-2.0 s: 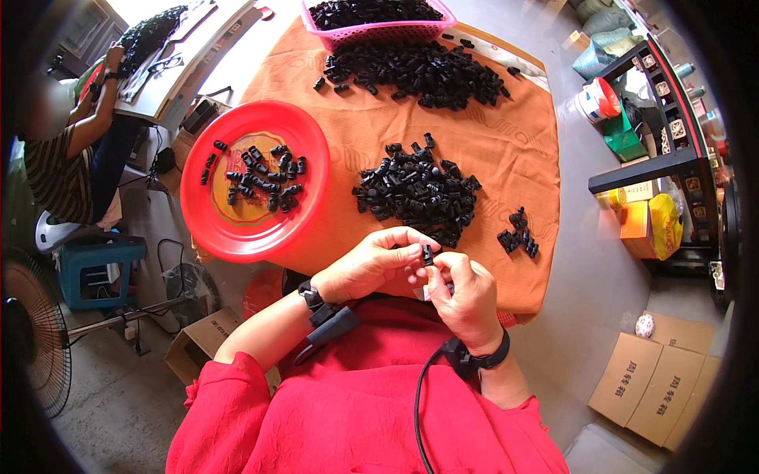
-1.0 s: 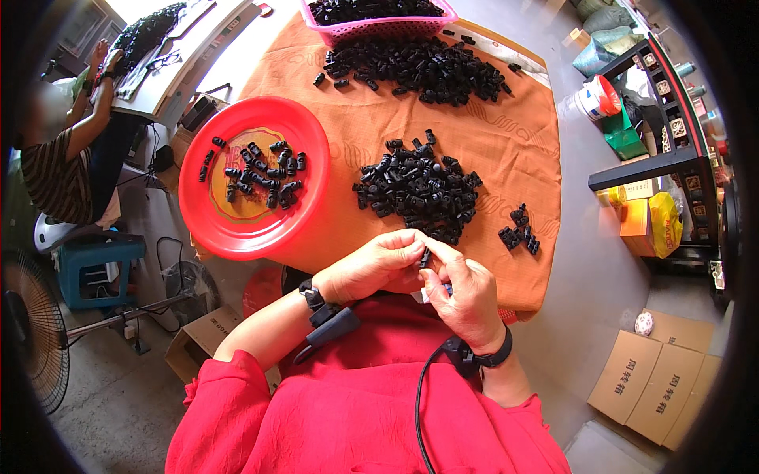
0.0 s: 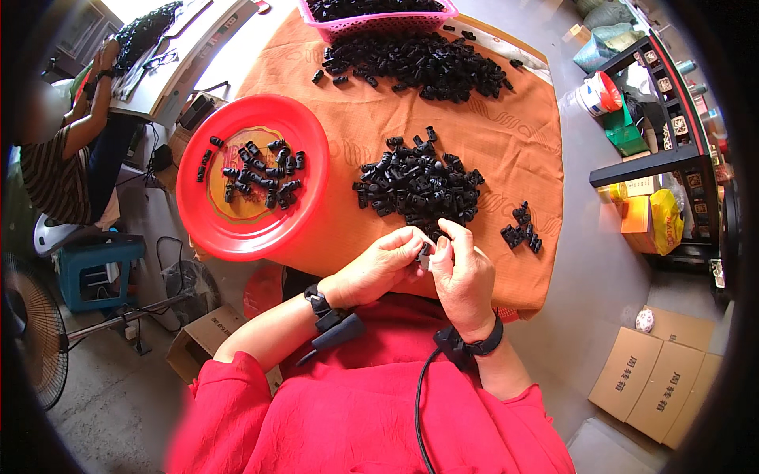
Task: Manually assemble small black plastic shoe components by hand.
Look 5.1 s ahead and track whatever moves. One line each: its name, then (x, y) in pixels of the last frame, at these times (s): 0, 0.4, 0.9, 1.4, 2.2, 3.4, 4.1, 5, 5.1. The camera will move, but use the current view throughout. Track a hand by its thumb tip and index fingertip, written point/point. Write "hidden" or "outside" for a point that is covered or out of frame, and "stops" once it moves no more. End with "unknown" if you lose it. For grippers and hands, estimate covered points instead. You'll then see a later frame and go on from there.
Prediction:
small white and blue hand tool: (434, 262) (431, 261) (429, 261) (458, 254) (430, 264) (431, 264) (434, 273) (456, 269) (456, 269)
left hand: (418, 241)/(430, 249) (418, 242)/(429, 250) (420, 242)/(426, 252) (423, 242)/(434, 252) (422, 243)/(428, 255) (422, 243)/(429, 253) (421, 243)/(432, 255) (411, 216)/(412, 234) (422, 237)/(410, 228)
right hand: (442, 242)/(444, 223) (440, 241)/(444, 221) (438, 243)/(442, 223) (468, 231)/(468, 216) (441, 244)/(443, 230) (443, 247)/(446, 231) (439, 248)/(440, 239) (463, 240)/(461, 240) (462, 241)/(459, 241)

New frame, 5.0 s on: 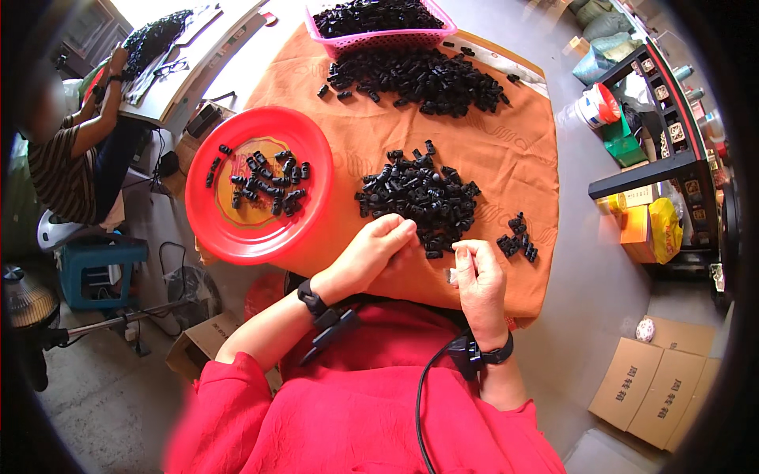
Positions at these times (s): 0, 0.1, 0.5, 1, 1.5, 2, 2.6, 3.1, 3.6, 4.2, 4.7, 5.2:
small black plastic component: hidden hidden (402, 242) (423, 261) (422, 263) (422, 276) (426, 266) stops
small white and blue hand tool: (453, 276) (452, 277) (448, 279) (440, 290) (425, 299) (432, 297) (425, 302) (424, 303) (425, 304) (435, 280) (428, 273) (427, 273)
left hand: (410, 225)/(411, 243) (421, 246)/(408, 238) (406, 252)/(401, 235) (421, 243)/(425, 263) (419, 243)/(419, 268) (423, 259)/(421, 271) (422, 253)/(422, 267) (420, 251)/(416, 271) (421, 250)/(421, 269) (419, 248)/(429, 265) stops
right hand: (459, 249)/(457, 248) (459, 249)/(455, 249) (454, 251)/(452, 252) (443, 261)/(441, 255) (422, 276)/(428, 250) (431, 268)/(432, 265) (419, 282)/(430, 251) (420, 280)/(428, 249) (420, 281)/(428, 249) (444, 256)/(444, 244) (440, 251)/(443, 237) (439, 250)/(442, 236)

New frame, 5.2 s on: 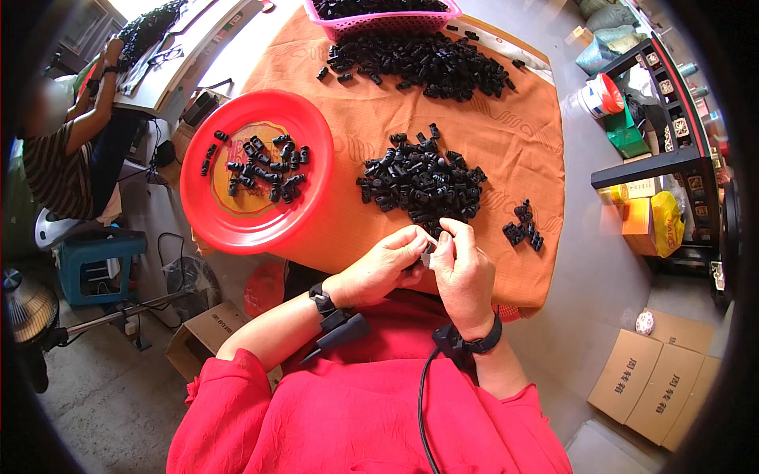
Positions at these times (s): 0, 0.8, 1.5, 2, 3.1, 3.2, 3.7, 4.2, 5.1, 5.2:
small white and blue hand tool: (432, 261) (437, 257) (433, 264) (431, 264) (434, 261) (454, 251) (433, 269) (425, 277) (449, 272) (448, 273)
left hand: (424, 240)/(429, 248) (426, 241)/(434, 247) (425, 242)/(429, 251) (426, 242)/(435, 249) (428, 243)/(433, 253) (429, 245)/(434, 255) (424, 240)/(432, 253) (425, 240)/(431, 251) (421, 200)/(414, 189) (421, 200)/(413, 187)
right hand: (444, 237)/(447, 223) (452, 238)/(457, 222) (444, 241)/(447, 230) (443, 241)/(446, 230) (452, 241)/(456, 225) (469, 234)/(472, 219) (445, 243)/(447, 234) (429, 250)/(433, 245) (452, 244)/(450, 242) (453, 245)/(451, 243)

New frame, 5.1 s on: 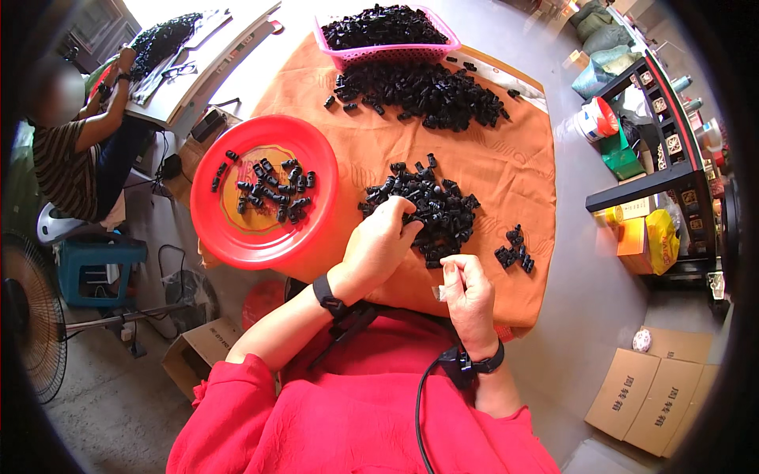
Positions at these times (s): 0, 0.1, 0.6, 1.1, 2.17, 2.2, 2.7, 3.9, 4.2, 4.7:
small black plastic component: hidden (414, 217) (427, 250) (429, 264) (423, 272) (423, 273) (424, 273) (427, 273) stops
small white and blue hand tool: (442, 293) (442, 293) (441, 290) (431, 297) (433, 302) (433, 302) (426, 307) (431, 311) stops
left hand: (417, 225)/(411, 215) (417, 225)/(411, 213) (423, 246)/(420, 256) (420, 256)/(419, 264) (419, 267)/(418, 276) (418, 266)/(417, 276) (417, 265)/(416, 275) (422, 263)/(422, 278) (422, 262)/(426, 276) (424, 269)/(430, 279)
right hand: (446, 266)/(444, 264) (447, 267)/(445, 265) (445, 264)/(443, 257) (429, 273)/(434, 254) (433, 279)/(431, 261) (431, 279)/(430, 261) (421, 286)/(430, 260) (423, 289)/(436, 266) stops

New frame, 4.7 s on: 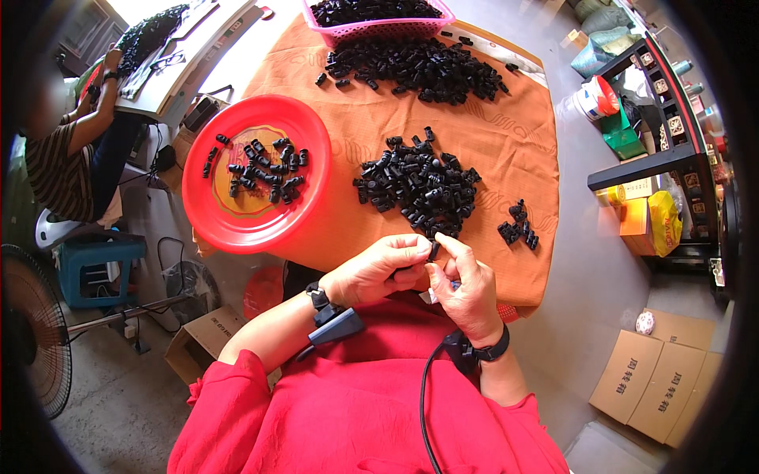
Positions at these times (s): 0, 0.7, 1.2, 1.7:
small white and blue hand tool: (433, 294) (436, 291) (435, 288) (435, 270)
right hand: (430, 268)/(440, 235) (439, 256)/(437, 246) (438, 254)/(434, 248) (442, 245)/(438, 235)

